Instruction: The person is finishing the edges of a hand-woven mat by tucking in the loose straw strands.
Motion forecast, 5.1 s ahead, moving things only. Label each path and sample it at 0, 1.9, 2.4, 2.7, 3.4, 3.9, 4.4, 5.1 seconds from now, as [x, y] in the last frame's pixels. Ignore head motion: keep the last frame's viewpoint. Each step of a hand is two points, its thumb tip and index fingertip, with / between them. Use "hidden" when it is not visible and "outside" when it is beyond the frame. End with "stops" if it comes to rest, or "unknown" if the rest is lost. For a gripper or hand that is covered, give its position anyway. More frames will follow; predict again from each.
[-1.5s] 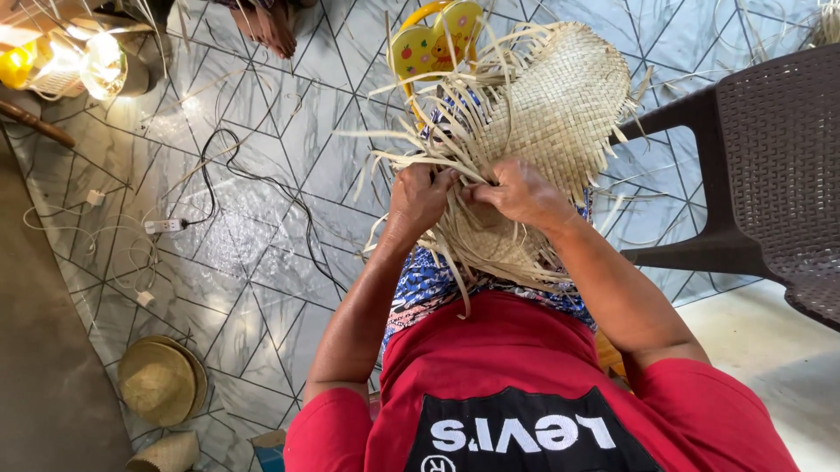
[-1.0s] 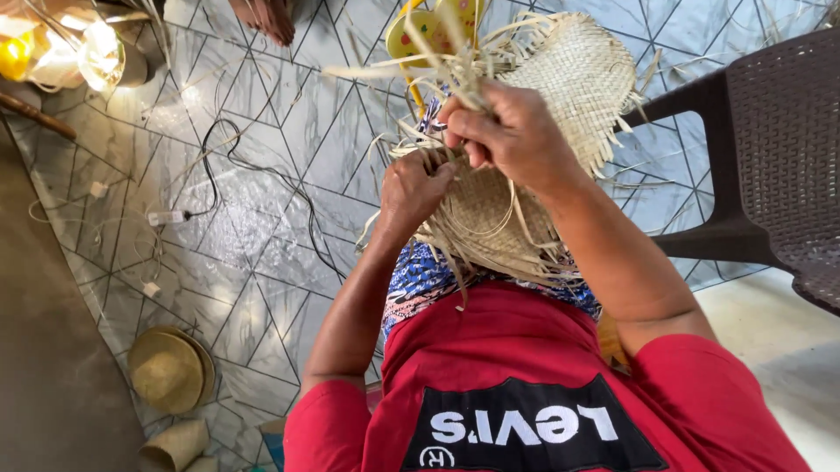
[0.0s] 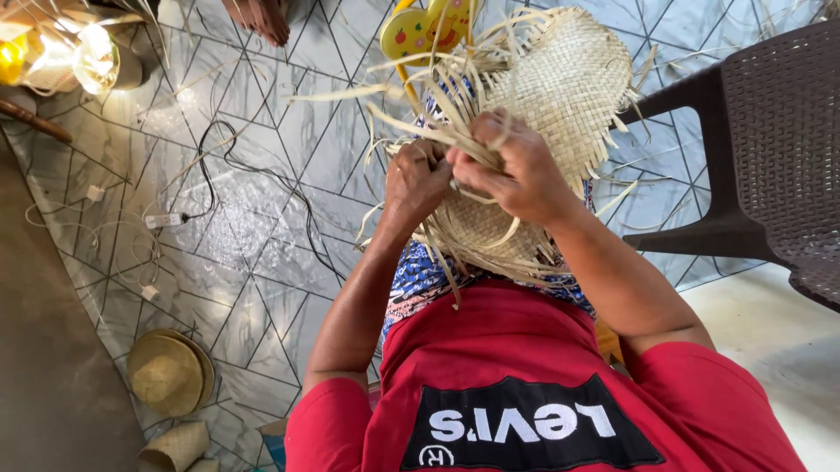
woven straw mat: [538, 138] [528, 147] [522, 139] [529, 137] [525, 136] [533, 142] [530, 142] [523, 147]
left hand: [457, 160]/[450, 165] [468, 152]/[452, 151] [439, 111]/[437, 121] [455, 65]/[442, 79] [382, 190]/[401, 117] [461, 158]/[446, 159] [453, 153]/[448, 152] [472, 150]/[444, 153]

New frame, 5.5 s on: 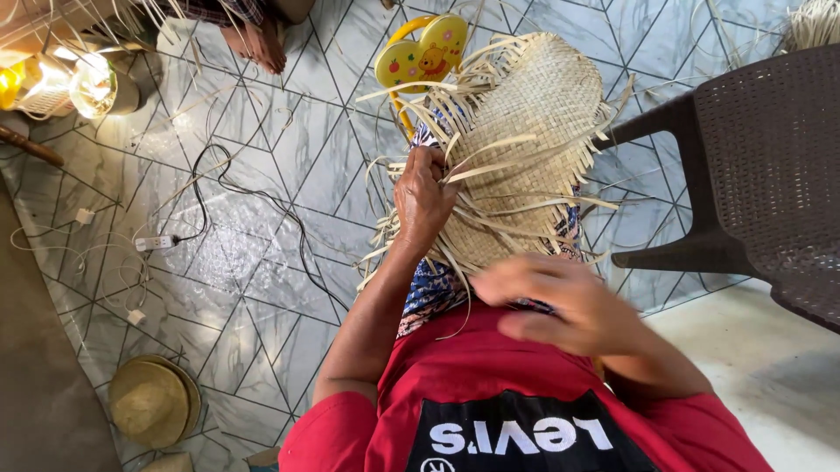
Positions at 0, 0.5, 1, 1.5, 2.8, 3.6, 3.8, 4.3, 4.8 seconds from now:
left hand: [462, 173]/[440, 167] [463, 154]/[439, 151] [338, 68]/[344, 80] [364, 172]/[364, 178] [368, 177]/[341, 181] [454, 173]/[440, 182] [448, 169]/[445, 181] [460, 164]/[450, 178] [440, 195]/[417, 191]
right hand: [518, 312]/[497, 293] [433, 235]/[447, 192] [440, 241]/[450, 200] [474, 185]/[461, 175] [455, 158]/[452, 158] [453, 154]/[466, 157] [452, 176]/[466, 173] [352, 325]/[344, 322] [560, 153]/[569, 142]

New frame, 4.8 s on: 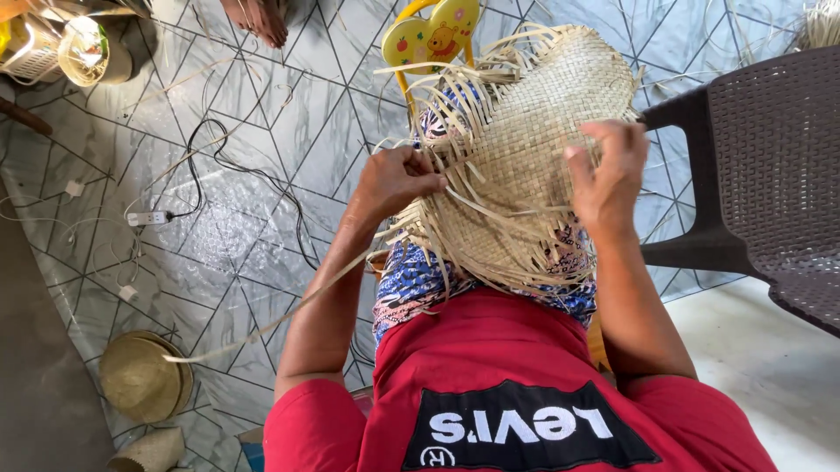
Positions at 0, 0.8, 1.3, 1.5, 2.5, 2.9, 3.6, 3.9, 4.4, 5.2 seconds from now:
left hand: [448, 183]/[424, 177] [437, 188]/[438, 189] [431, 186]/[434, 180] [430, 186]/[433, 181] [433, 191]/[434, 181] [324, 266]/[329, 256] [454, 191]/[438, 182] [447, 193]/[437, 190] [447, 190]/[444, 182] [449, 191]/[437, 191]
right hand: [574, 143]/[584, 132] [526, 112]/[525, 125] [467, 160]/[466, 155] [463, 157]/[469, 153] [445, 232]/[432, 224] [453, 240]/[436, 225] [440, 172]/[444, 165] [431, 163]/[439, 159] [423, 150]/[434, 151] [431, 150]/[433, 141]

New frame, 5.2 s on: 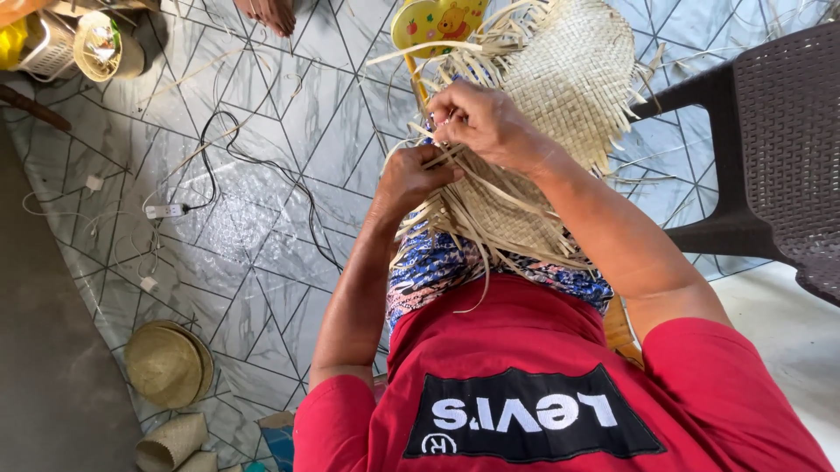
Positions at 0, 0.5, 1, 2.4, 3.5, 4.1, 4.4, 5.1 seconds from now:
left hand: [458, 173]/[446, 174] [454, 167]/[450, 163] [454, 165]/[448, 163] [461, 161]/[450, 157] [458, 147]/[444, 162] [465, 148]/[449, 163] [464, 147]/[448, 163] [461, 153]/[434, 179]
right hand: [439, 131]/[441, 121] [459, 160]/[479, 163] [467, 153]/[460, 159] [442, 145]/[445, 140] [474, 197]/[461, 193] [480, 212]/[471, 206] [509, 228]/[500, 224] [660, 219]/[641, 197]

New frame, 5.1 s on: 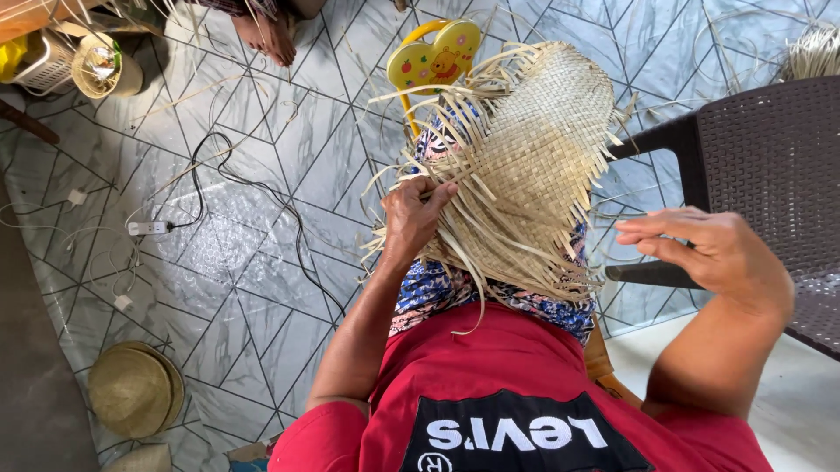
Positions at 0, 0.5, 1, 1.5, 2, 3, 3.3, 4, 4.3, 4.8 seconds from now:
left hand: [454, 186]/[428, 209] [446, 179]/[438, 194] [445, 187]/[438, 190] [437, 191]/[435, 192] [450, 157]/[437, 165] [433, 186]/[427, 183] [431, 190]/[428, 190] [429, 191]/[430, 186] [432, 193]/[434, 189] [434, 195]/[434, 194]
right hand: [637, 253]/[620, 233] [464, 185]/[466, 186] [461, 180]/[461, 174] [469, 172]/[468, 161] [484, 202]/[483, 200] [479, 230]/[482, 208] [484, 222]/[487, 206] [457, 200]/[455, 170] [449, 201]/[457, 194] [433, 212]/[459, 212]

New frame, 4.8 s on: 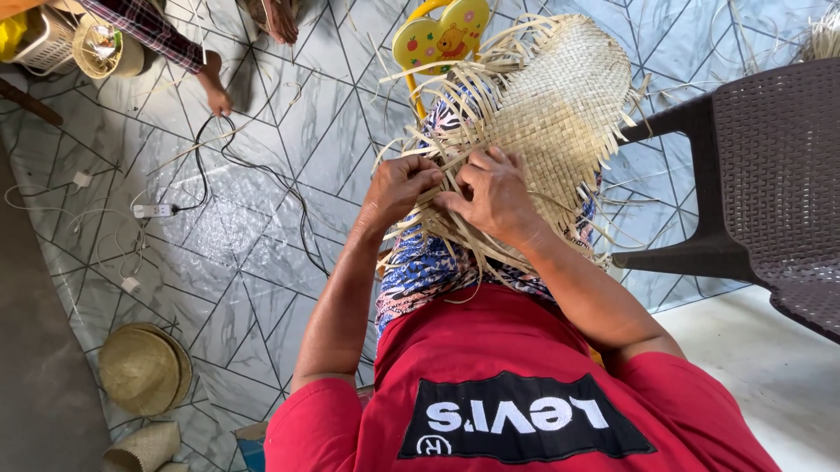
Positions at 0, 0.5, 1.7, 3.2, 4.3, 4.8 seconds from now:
woven straw mat: [533, 144] [534, 144] [536, 143] [532, 131] [583, 156] [583, 156]
single straw strand: hidden hidden hidden [246, 82] [227, 82] [292, 314]
left hand: [441, 175]/[441, 173] [444, 177]/[445, 176] [445, 173]/[444, 167] [265, 100]/[247, 101] [463, 77]/[494, 77] [577, 189]/[603, 183]
right hand: [440, 191]/[466, 192] [445, 188]/[468, 191] [451, 155]/[455, 153] [450, 159]/[447, 156] [526, 110]/[470, 16] [718, 126]/[649, 118]

